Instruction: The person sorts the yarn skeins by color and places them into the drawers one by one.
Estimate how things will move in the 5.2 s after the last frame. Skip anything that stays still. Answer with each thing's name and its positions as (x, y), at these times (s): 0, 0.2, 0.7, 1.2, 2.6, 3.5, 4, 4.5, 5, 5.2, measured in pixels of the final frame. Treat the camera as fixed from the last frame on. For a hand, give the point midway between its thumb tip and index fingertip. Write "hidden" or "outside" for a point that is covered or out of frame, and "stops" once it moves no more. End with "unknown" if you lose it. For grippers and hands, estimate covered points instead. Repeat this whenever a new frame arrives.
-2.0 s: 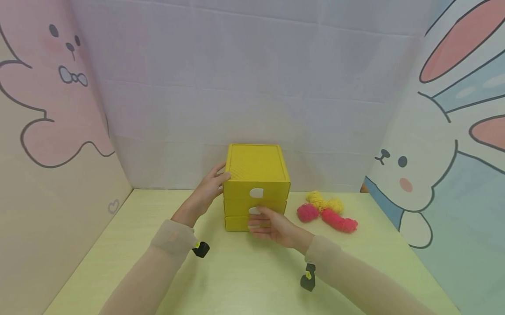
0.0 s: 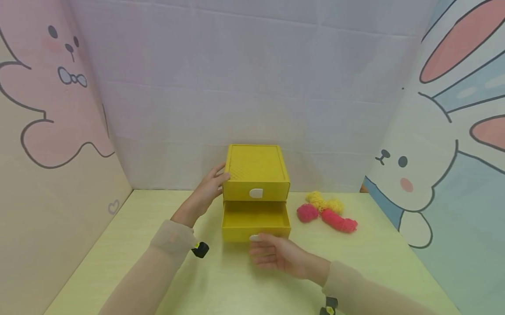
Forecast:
right hand: (253, 238) (252, 241) (253, 244) (256, 249) (313, 220) (301, 217) (299, 223) (302, 220) (300, 212) (295, 208)

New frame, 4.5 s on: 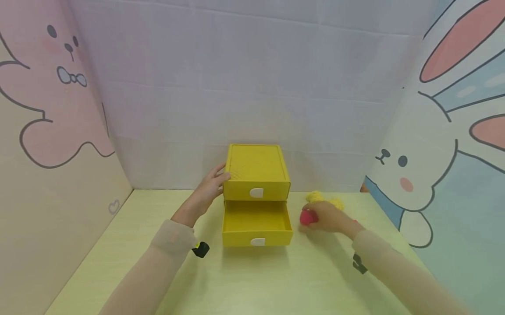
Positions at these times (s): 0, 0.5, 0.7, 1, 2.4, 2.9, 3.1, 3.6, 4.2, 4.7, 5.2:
round magenta yarn ball: (309, 216) (306, 209) (303, 205) (288, 207) (242, 219) (238, 220) stops
right hand: (303, 219) (300, 212) (296, 208) (281, 210) (237, 221) (233, 222) (232, 222) (234, 222) (253, 214) (278, 206) (301, 211)

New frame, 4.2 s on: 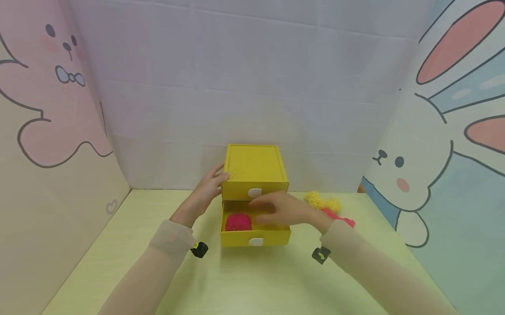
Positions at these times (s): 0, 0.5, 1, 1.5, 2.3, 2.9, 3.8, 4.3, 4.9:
long pink-red yarn skein: (338, 219) (338, 219) (338, 219) (338, 219) (338, 219) (331, 218) (327, 212) (309, 205) (284, 207)
right hand: (252, 214) (276, 205) (299, 211) (320, 210) (333, 216) (328, 220) (323, 215) (303, 209) (280, 210)

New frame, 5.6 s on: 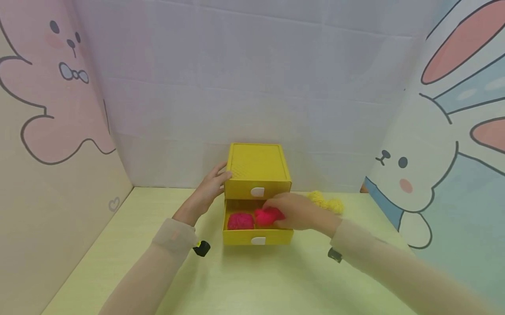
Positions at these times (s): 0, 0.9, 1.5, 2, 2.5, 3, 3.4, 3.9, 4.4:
yellow middle drawer with white handle: (258, 229) (258, 229) (258, 229) (258, 229) (258, 229) (258, 229) (259, 230) (257, 227) (256, 218)
right hand: (268, 218) (256, 223) (270, 208) (299, 222) (289, 250) (266, 254) (256, 242) (253, 237) (252, 226)

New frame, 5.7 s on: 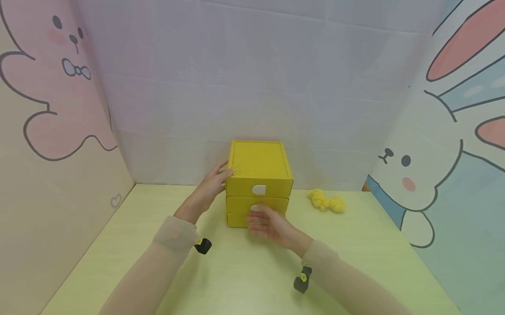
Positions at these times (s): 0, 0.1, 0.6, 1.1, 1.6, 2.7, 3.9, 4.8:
yellow bottom drawer with white handle: (248, 220) (248, 220) (248, 220) (248, 220) (248, 220) (248, 220) (254, 222) (255, 227)
right hand: (252, 209) (252, 209) (252, 208) (258, 213) (268, 218) (257, 226) (253, 228) (252, 236)

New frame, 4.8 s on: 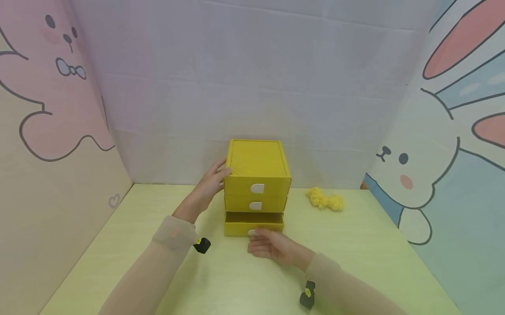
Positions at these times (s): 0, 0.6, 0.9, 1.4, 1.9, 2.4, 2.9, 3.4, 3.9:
yellow bottom drawer with white handle: (254, 226) (254, 229) (255, 231) (255, 234) (255, 237) stops
right hand: (251, 235) (252, 242) (251, 246) (252, 250) (251, 255) (251, 258) (252, 261) (275, 274) (310, 244)

